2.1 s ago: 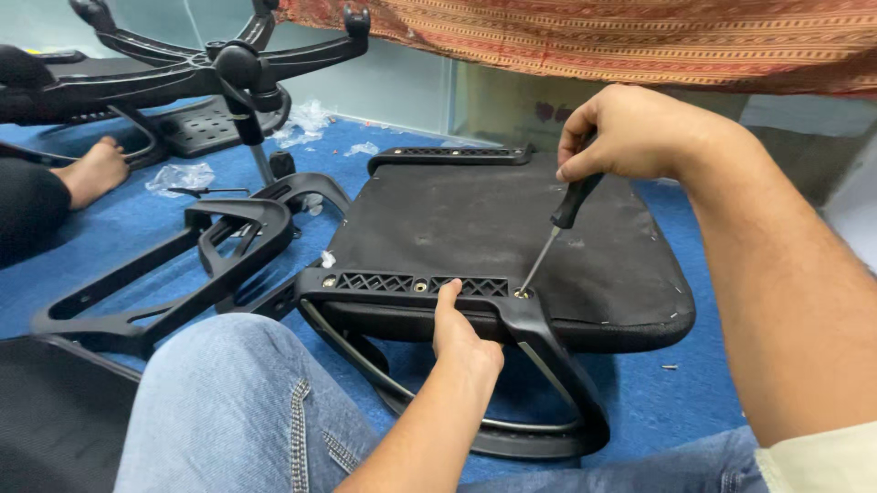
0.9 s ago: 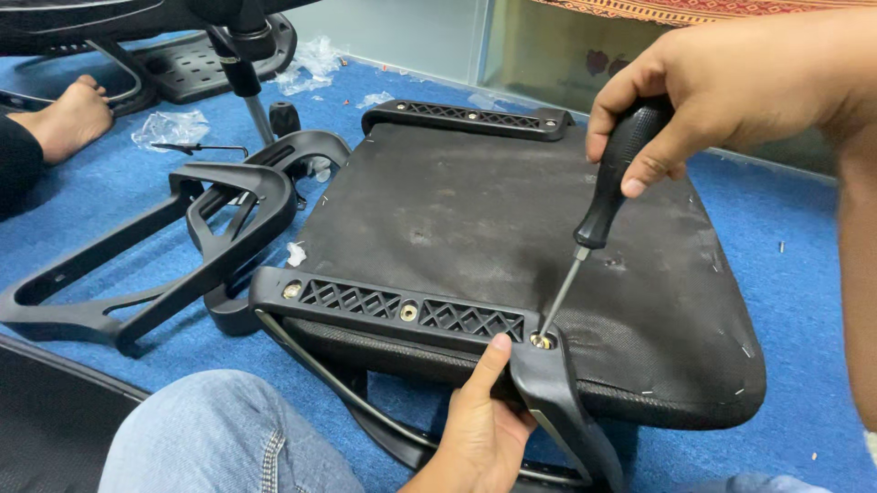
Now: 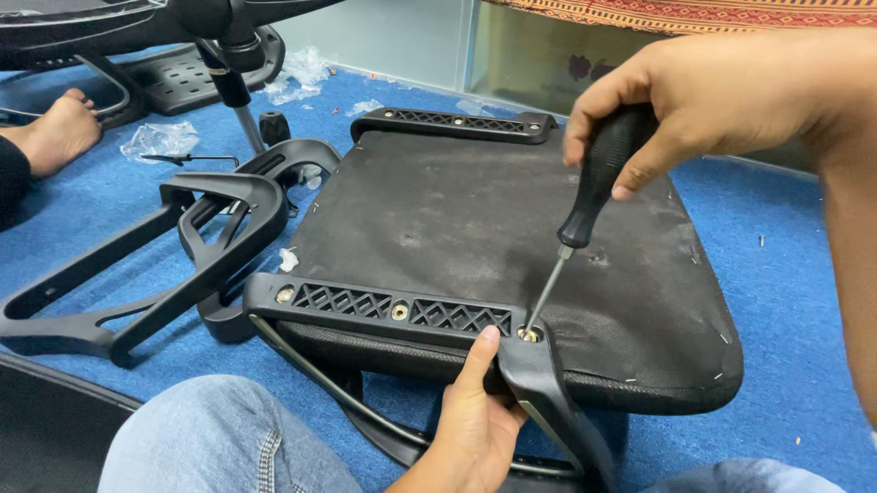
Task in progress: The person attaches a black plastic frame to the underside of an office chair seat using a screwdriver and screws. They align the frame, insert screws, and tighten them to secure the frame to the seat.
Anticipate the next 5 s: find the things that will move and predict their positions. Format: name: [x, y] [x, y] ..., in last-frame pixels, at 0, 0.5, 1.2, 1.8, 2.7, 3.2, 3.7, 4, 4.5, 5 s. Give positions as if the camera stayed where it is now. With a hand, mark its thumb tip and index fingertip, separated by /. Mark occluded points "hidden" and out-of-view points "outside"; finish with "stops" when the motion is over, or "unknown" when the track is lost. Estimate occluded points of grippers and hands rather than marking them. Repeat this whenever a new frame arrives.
black-handled screwdriver: [574, 234] [571, 236] [592, 232] [585, 242] [570, 259] [580, 259] [535, 270] [566, 271] [523, 271] [550, 251]
brass-coloured screw: [528, 334] [527, 336] [526, 332] [529, 333] [513, 359] [496, 349] [486, 364] [495, 356] [480, 370] [493, 349]
left hand: [486, 332]/[513, 334] [496, 330]/[504, 333] [488, 328]/[488, 341] [490, 325]/[491, 339] [501, 327]/[521, 327] [485, 321]/[502, 325] [485, 331]/[501, 336] stops
right hand: [609, 202]/[579, 160] [610, 196]/[580, 158] [654, 187]/[623, 147] [635, 194]/[616, 153] [573, 228]/[584, 194] [656, 260]/[620, 178] [561, 270]/[546, 212] [588, 272]/[628, 216] [548, 259]/[515, 195] [596, 246]/[572, 165]

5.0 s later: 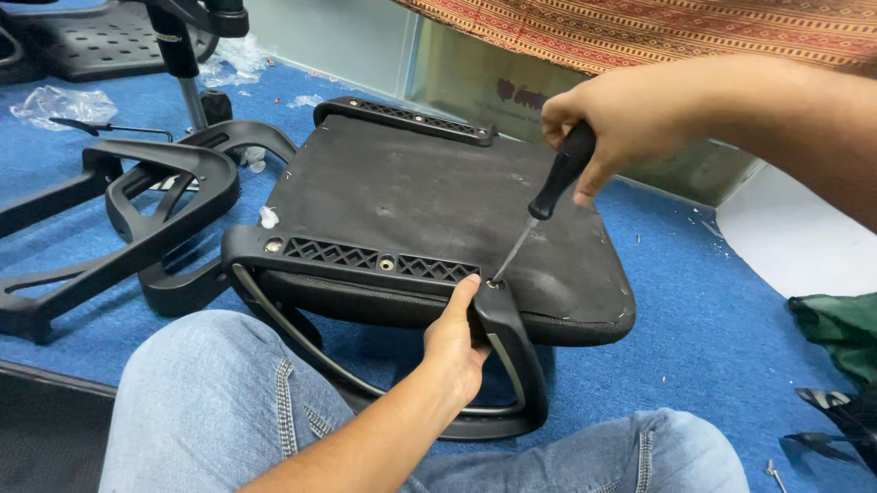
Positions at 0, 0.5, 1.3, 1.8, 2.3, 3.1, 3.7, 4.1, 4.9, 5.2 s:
black-handled screwdriver: [541, 208] [551, 206] [562, 212] [556, 208] [551, 213] [562, 223] [556, 214] [563, 222] stops
right hand: [577, 204]/[560, 147] [568, 192]/[577, 164] [577, 191]/[588, 162] [594, 192]/[579, 148] [571, 185]/[597, 174] [576, 210]/[603, 189] [601, 196]/[577, 156] [586, 208]/[610, 189] [585, 204]/[603, 182] [610, 215]/[586, 159]

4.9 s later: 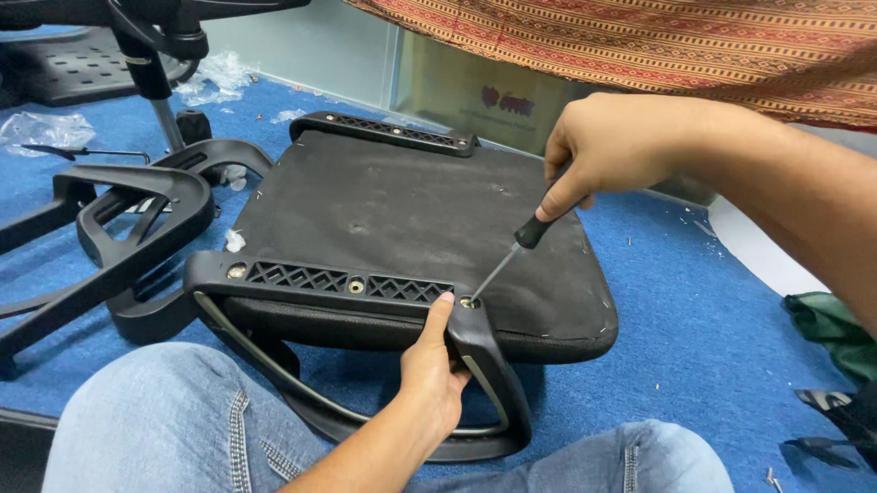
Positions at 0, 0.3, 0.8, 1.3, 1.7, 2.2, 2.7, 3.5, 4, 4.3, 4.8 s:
black-handled screwdriver: [529, 234] [527, 231] [525, 232] [518, 233] [499, 232] [537, 247] [624, 335] [657, 382] [650, 388] [657, 396] [594, 384]
brass-coloured screw: hidden hidden hidden hidden hidden hidden hidden hidden outside outside [677, 365]
left hand: [446, 298]/[462, 311] [446, 298]/[465, 312] [444, 294]/[462, 312] [445, 299]/[466, 312] [443, 298]/[461, 312] [443, 295]/[465, 310] [487, 335]/[472, 385] [668, 410]/[661, 423] [659, 413]/[655, 429] [662, 420]/[657, 436] [623, 405]/[611, 410]
right hand: [546, 219]/[566, 194] [572, 229]/[545, 172] [561, 217]/[552, 179] [575, 218]/[543, 179] [524, 229]/[495, 184] [550, 239]/[607, 222] [667, 375]/[640, 388] [745, 439]/[723, 436] outside outside [676, 365]/[676, 368]

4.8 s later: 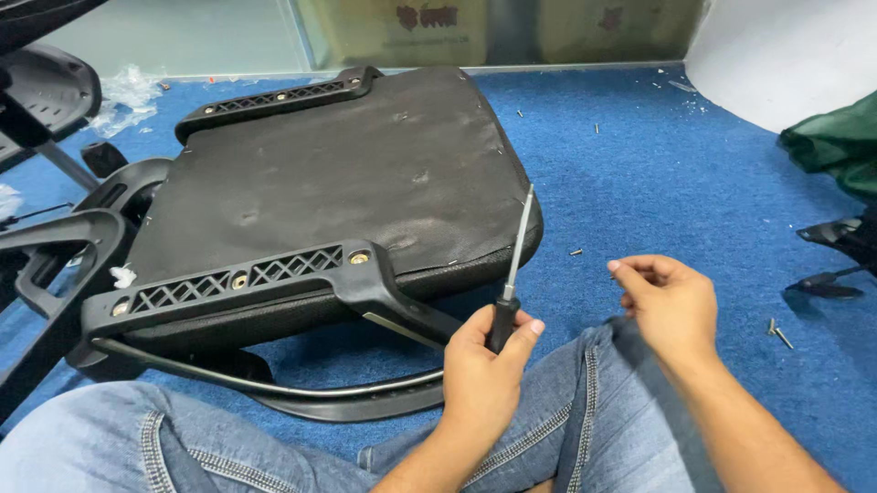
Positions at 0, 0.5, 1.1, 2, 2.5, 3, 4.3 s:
black-handled screwdriver: [506, 310] [293, 345] [205, 373] [186, 356] [187, 352] [181, 349] [197, 347]
brass-coloured screw: [615, 266] [495, 235] [232, 270] [243, 264] [238, 245] [242, 250] [265, 238]
left hand: [537, 324]/[528, 331] [330, 322]/[345, 349] [181, 328]/[239, 325] [181, 297]/[234, 312] [178, 300]/[236, 313] [167, 305]/[221, 312] [196, 291]/[228, 302]
right hand: [613, 265]/[618, 269] [493, 242]/[491, 232] [231, 264]/[235, 253] [246, 261]/[245, 250] [237, 248]/[231, 231] [241, 236]/[242, 234] [271, 235]/[266, 236]

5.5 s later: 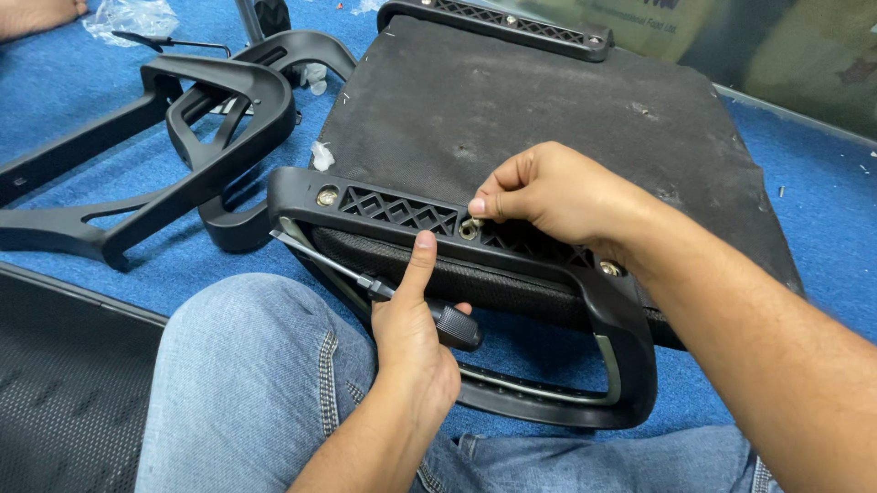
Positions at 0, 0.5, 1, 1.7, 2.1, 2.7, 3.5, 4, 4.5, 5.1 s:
right hand: [474, 210]/[475, 223] [467, 214]/[472, 229] [476, 242]/[477, 233] [469, 222]/[480, 221] [469, 233]/[472, 223] [467, 233]/[450, 211] [476, 231]/[468, 224] [476, 218]/[470, 219] [468, 225]/[464, 222] [472, 219]/[470, 213]

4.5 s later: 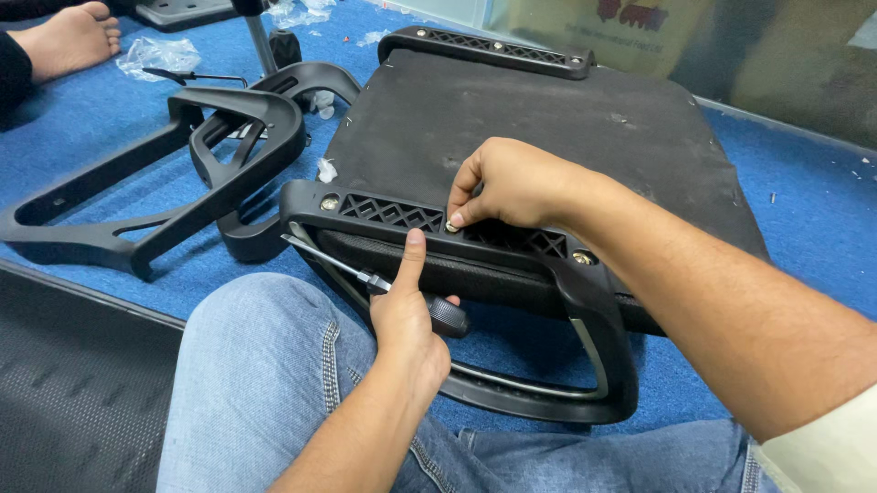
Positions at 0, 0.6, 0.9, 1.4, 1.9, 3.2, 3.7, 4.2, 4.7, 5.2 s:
black-handled screwdriver: [382, 286] [383, 285] [381, 287] [381, 287] [380, 287] [381, 283] [383, 286] [390, 280] [437, 265] [570, 257]
brass-coloured screw: [452, 225] [452, 222] [452, 224] [453, 226] [453, 222] [469, 223] stops
left hand: [415, 234]/[414, 245] [416, 232]/[415, 244] [416, 232]/[413, 244] [414, 235]/[412, 245] [414, 234]/[412, 246] [430, 240]/[420, 246] [428, 241]/[417, 245] [396, 243]/[423, 237] [344, 257]/[425, 235] [423, 258]/[412, 270]
right hand: [455, 223]/[452, 221] [458, 217]/[457, 212] [456, 229]/[463, 223] [459, 225]/[455, 218] [458, 219]/[448, 212] [473, 228]/[465, 224] [484, 211]/[470, 211] [442, 287]/[441, 254] [483, 251]/[484, 225] [485, 202]/[503, 201]

